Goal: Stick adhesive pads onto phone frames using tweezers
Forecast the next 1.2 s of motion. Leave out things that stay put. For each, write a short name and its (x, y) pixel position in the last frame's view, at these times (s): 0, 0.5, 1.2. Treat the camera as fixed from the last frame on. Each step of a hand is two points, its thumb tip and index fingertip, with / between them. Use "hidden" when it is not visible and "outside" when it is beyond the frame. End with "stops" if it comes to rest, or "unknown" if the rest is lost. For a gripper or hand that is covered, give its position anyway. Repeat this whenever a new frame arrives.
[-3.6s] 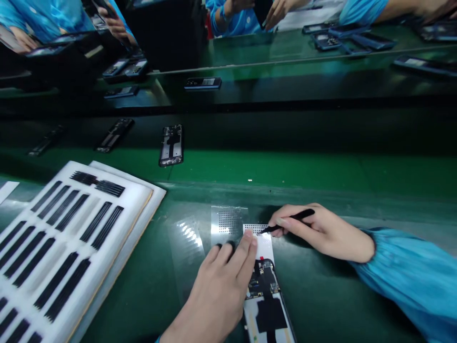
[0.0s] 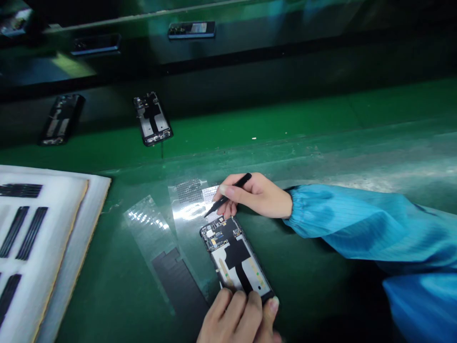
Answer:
black tweezers: (228, 194) (226, 189) (223, 184)
left hand: (273, 320)/(272, 304) (282, 325)/(269, 310) (265, 318)/(268, 308)
right hand: (219, 190)/(215, 203) (216, 175)/(217, 194) (213, 175)/(215, 193)

